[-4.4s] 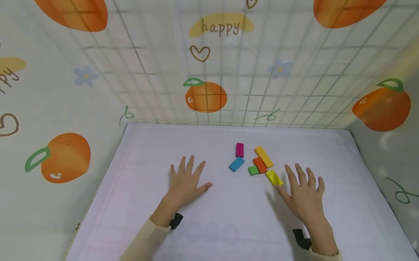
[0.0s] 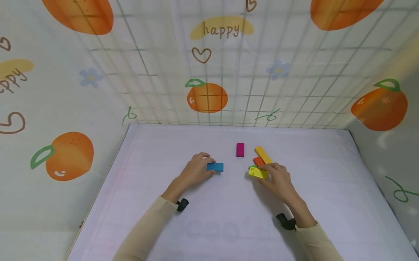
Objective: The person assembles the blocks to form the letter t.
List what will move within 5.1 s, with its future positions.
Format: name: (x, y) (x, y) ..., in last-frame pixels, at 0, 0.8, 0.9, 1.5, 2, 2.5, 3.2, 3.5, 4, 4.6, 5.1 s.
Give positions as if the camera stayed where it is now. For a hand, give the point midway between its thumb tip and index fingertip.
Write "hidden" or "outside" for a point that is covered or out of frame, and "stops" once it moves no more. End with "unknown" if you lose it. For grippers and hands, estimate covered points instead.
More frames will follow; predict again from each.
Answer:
blue block: (215, 167) (208, 171) stops
bright yellow block: (258, 173) (238, 171) (237, 171) (227, 171) (225, 171) stops
left hand: (214, 167) (206, 171) stops
right hand: (257, 174) (237, 172) (235, 172) (226, 171) (223, 172) (223, 172) (222, 172) (224, 171) (235, 157) (240, 148) (241, 149)

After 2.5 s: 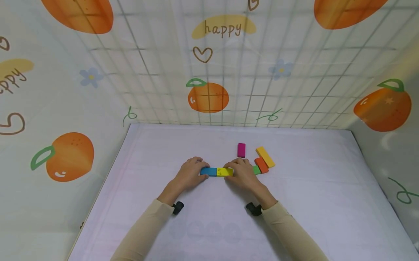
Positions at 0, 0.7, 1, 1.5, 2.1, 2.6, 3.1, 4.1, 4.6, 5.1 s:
magenta block: (242, 150) (242, 150) (242, 150) (242, 150) (242, 150) (241, 150) (241, 150) (224, 157) (220, 159) (218, 159)
right hand: (224, 173) (223, 173) (225, 171) (236, 157) (242, 148) (242, 150) (241, 150) (224, 158) (220, 159) (219, 160)

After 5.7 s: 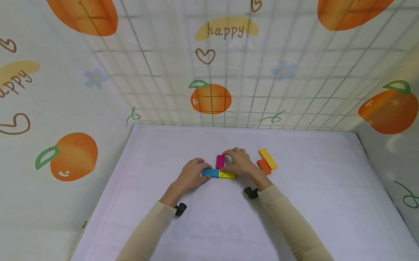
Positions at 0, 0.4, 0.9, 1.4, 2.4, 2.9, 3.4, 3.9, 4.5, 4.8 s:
long yellow-orange block: (268, 159) (268, 159) (268, 159) (268, 159) (268, 159) (268, 159) (268, 159) (270, 157) (268, 161) (262, 165)
right hand: (220, 162) (220, 162) (227, 159) (241, 159) (267, 160) (267, 158) (267, 159) (269, 157) (266, 161) (260, 166)

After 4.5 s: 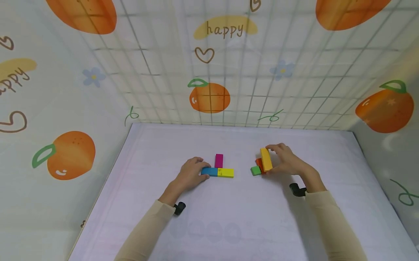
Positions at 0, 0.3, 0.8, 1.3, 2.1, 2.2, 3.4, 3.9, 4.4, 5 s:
long yellow-orange block: (266, 159) (260, 164) (252, 169) (244, 174) (227, 180) (225, 182) (216, 189) stops
right hand: (265, 160) (259, 165) (251, 170) (242, 175) (226, 182) (224, 183) (215, 190) stops

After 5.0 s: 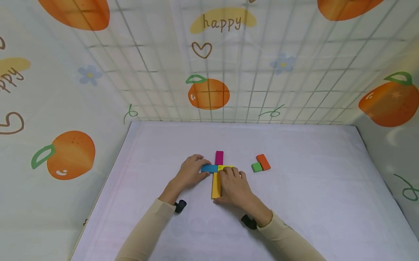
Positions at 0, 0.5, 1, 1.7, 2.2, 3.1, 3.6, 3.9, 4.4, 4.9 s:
small green block: (257, 167) (257, 167) (257, 167) (257, 167) (257, 167) (257, 167) (256, 167) (255, 168) (251, 172) (243, 180)
right hand: (216, 187) (216, 188) (219, 184) (237, 176) (250, 171) (256, 167) (255, 168) (254, 169) (250, 174) (241, 182)

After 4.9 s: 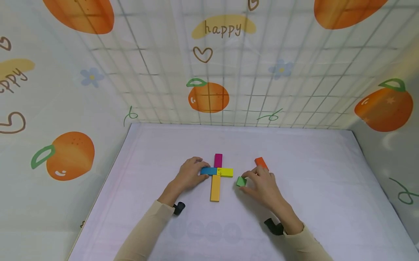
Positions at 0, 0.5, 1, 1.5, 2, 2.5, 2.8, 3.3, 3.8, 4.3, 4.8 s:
small green block: (242, 182) (235, 188) (228, 197) (223, 204) (220, 208) stops
right hand: (240, 185) (233, 192) (226, 200) (222, 206) (219, 210) (218, 210) (217, 210) (217, 210) (221, 202) (234, 190) (246, 179)

